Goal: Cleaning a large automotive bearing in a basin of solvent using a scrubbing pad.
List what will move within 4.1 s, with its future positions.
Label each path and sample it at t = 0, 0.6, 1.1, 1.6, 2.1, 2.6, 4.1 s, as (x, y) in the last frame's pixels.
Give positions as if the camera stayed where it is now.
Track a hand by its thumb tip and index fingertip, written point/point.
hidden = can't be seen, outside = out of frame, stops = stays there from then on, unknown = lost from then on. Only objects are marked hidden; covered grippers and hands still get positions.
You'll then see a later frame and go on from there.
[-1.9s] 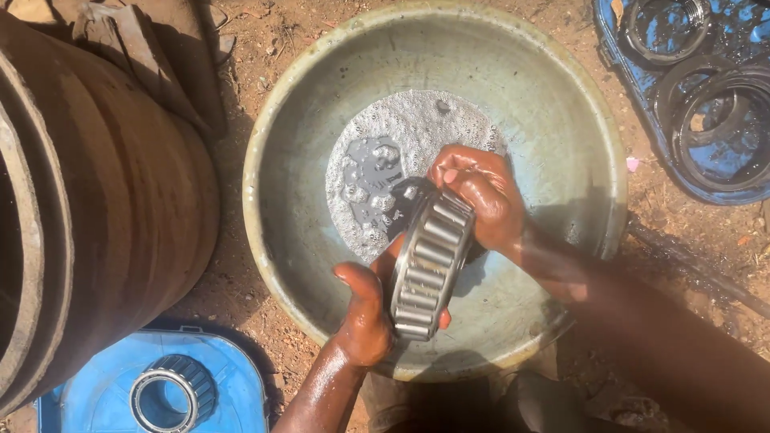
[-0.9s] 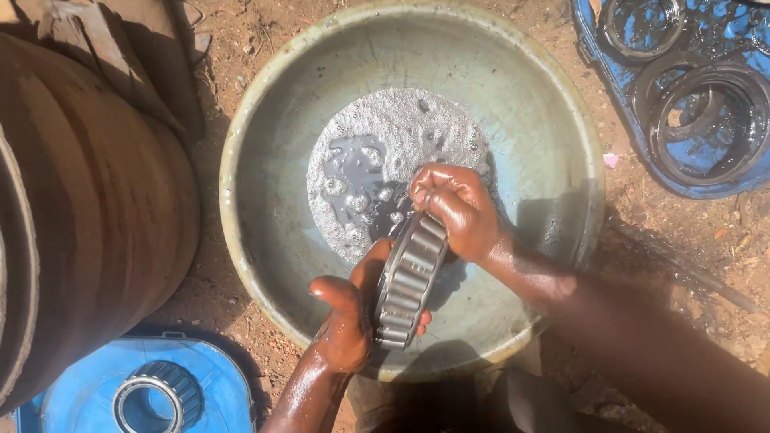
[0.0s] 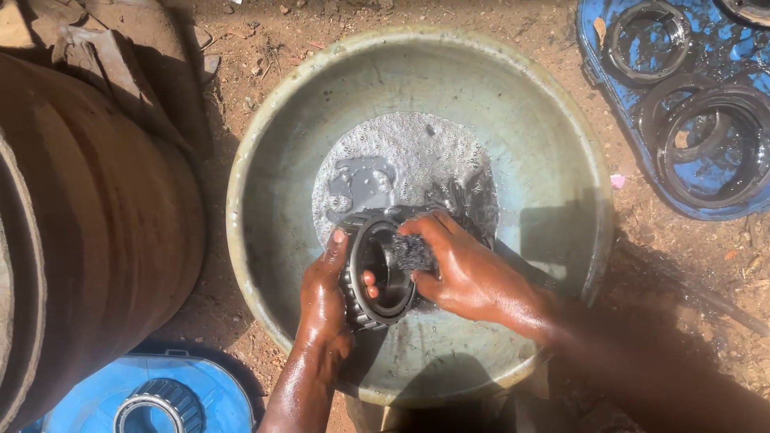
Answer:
large steel tapered roller bearing: (380, 271) (385, 268) (382, 268) (368, 251) (370, 252) (376, 253) (364, 242)
small dark scrubbing pad: (411, 253) (397, 226) (390, 239) (392, 230) (394, 219) (395, 209) (413, 250)
left hand: (334, 232)/(365, 251) (346, 229)/(366, 252) (336, 228)/(357, 251) (382, 265)/(358, 236) (371, 259)/(356, 229) (374, 261)/(357, 229) (367, 259)/(351, 245)
right hand: (423, 277)/(409, 232) (405, 240)/(407, 218) (402, 230)/(394, 218) (441, 250)/(445, 204) (409, 230)/(387, 207) (391, 220)/(387, 200) (399, 258)/(409, 245)

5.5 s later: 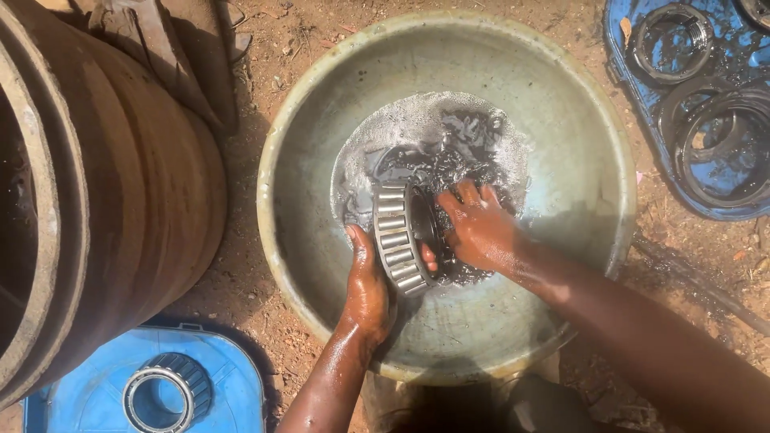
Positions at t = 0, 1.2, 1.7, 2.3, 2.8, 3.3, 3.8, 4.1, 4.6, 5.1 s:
large steel tapered roller bearing: (405, 238) (409, 225) (413, 235) (442, 261) (438, 267) (402, 275) (403, 263) (346, 241) (367, 266) (379, 270)
small dark scrubbing pad: hidden (423, 271) (412, 285) hidden hidden hidden (403, 164) (504, 274) (488, 267) (496, 269)
left hand: (349, 226)/(418, 230) (419, 239)/(435, 216) (361, 235)/(424, 221) (363, 244)/(457, 241) (339, 258)/(461, 254) (319, 242)/(380, 293) (324, 224)/(357, 285) (275, 245)/(300, 282) (308, 285)/(313, 305) (320, 280)/(326, 305)
right hand: (451, 238)/(442, 197) (408, 303)/(395, 265) (380, 282)/(391, 270) (453, 190)/(433, 202) (434, 194)/(431, 205) (457, 192)/(433, 206) (364, 206)/(370, 197) (500, 231)/(492, 256) (481, 281)/(466, 242) (476, 275)/(459, 255)

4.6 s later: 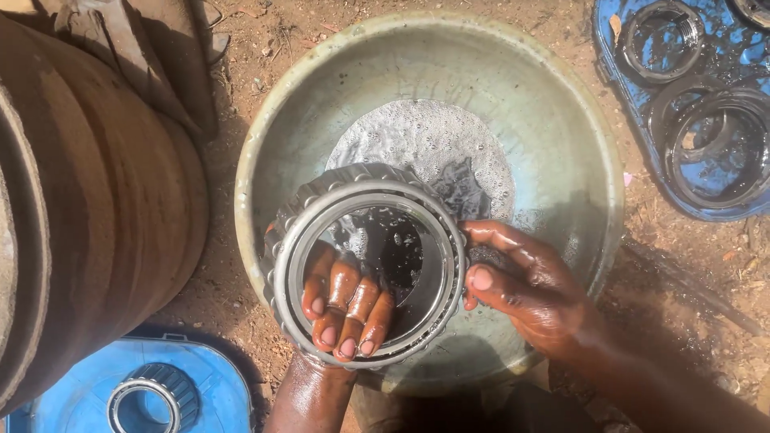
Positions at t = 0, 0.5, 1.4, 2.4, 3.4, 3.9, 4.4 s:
large steel tapered roller bearing: (366, 265) (379, 268) (371, 264) (396, 248) (419, 269) (424, 306) (429, 286)
small dark scrubbing pad: (491, 261) (499, 263) (488, 250) (500, 233) hidden hidden hidden
left hand: (304, 289)/(310, 311) (317, 282)/(324, 309) (309, 278)/(321, 309) (299, 241)/(363, 268) (399, 299)/(414, 272) (398, 325)/(431, 295) (413, 333)/(423, 286)
right hand: (484, 277)/(466, 236) (479, 270)/(459, 249) (464, 256)/(457, 232) (498, 255)/(508, 219) (496, 199)/(470, 207) (469, 271)/(437, 235) (464, 196)/(437, 207)

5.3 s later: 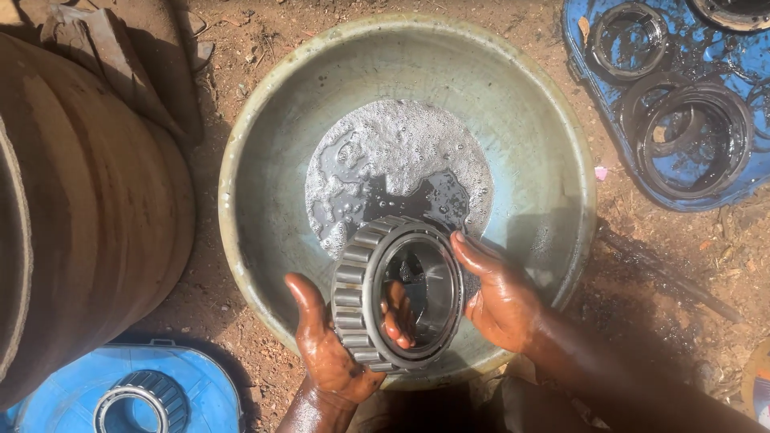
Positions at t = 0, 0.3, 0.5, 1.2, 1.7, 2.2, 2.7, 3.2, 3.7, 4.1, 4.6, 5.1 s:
large steel tapered roller bearing: (398, 293) (413, 306) (415, 319) (391, 271) (378, 228) (340, 247) (364, 251) (408, 279) (394, 271) (415, 278) (389, 255) (383, 314)
small dark scrubbing pad: (469, 280) (472, 269) (473, 261) (479, 235) (332, 316) (357, 324) (379, 331) (433, 275) (477, 229) (499, 220) (492, 283) hidden
left hand: (290, 285)/(383, 304) (333, 273)/(417, 309) (337, 278)/(428, 306) (279, 275)/(417, 255) (253, 244)/(379, 210) (226, 281)/(365, 213) (262, 309)/(385, 233) (389, 372)/(414, 284) (257, 276)/(363, 300) (322, 316)/(390, 268) (375, 299)/(368, 267) (416, 346)/(417, 302)
right hand: (463, 232)/(447, 238) (455, 228)/(428, 237) (431, 266)/(409, 237) (470, 202)/(458, 215) (363, 360)/(331, 329) (398, 291)/(399, 255) (403, 349)/(383, 340) (445, 194)/(430, 200) (455, 243)/(451, 213) (472, 232)/(464, 208) (469, 260)/(481, 227) (391, 272)/(382, 230)

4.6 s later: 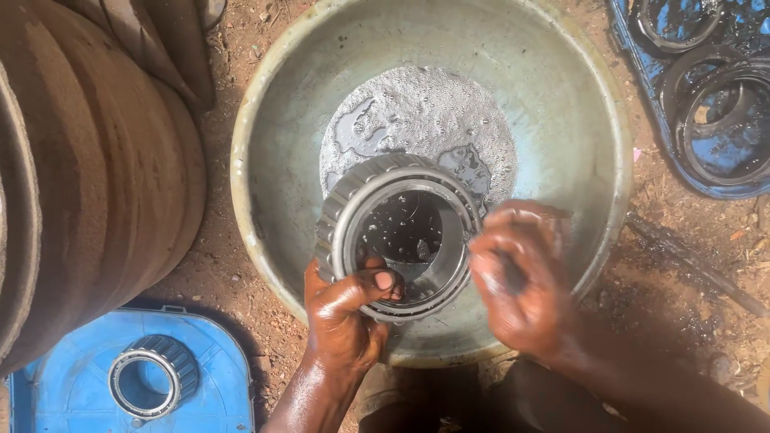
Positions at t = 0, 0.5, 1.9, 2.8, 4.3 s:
large steel tapered roller bearing: (398, 237) (391, 299) (356, 246) (368, 251) (354, 270)
small dark scrubbing pad: (510, 272) hidden (510, 186) (512, 192) (489, 199)
left hand: (383, 284)/(375, 249) (424, 335)/(427, 288) (372, 311)/(365, 274) (380, 313)/(375, 283) (298, 288)/(338, 264)
right hand: (486, 246)/(501, 211) (402, 256)/(397, 210) (515, 120)/(523, 147) (484, 195)/(481, 175) (462, 222)/(480, 175)

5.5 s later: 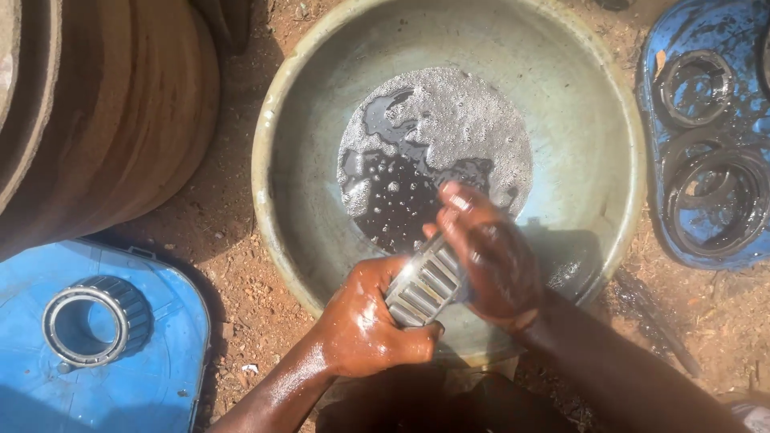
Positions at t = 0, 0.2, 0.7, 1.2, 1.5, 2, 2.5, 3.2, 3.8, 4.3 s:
large steel tapered roller bearing: (428, 281) (401, 254) (385, 264) (412, 274) (411, 278) (413, 278) (416, 280) (420, 278) (411, 279) (413, 274)
small dark scrubbing pad: (465, 240) (456, 243) (520, 259) (506, 254) (501, 259) (500, 280) (511, 262) (501, 276) (481, 264) (483, 257)
left hand: (431, 341)/(435, 311) (400, 326)/(403, 287) (351, 300)/(367, 278) (394, 318)/(401, 277) (403, 323)/(411, 284) (405, 327)/(413, 286) (405, 332)/(416, 294) (412, 332)/(423, 293) (367, 269)/(410, 286) (354, 251)/(409, 279)
right hand: (424, 256)/(430, 222) (427, 242)/(461, 189) (491, 259)/(502, 240) (475, 247)/(489, 224) (469, 249)/(485, 229) (468, 267)/(474, 254) (469, 257)/(478, 242) (467, 276)/(481, 243) (439, 260)/(462, 226) (449, 247)/(454, 237)

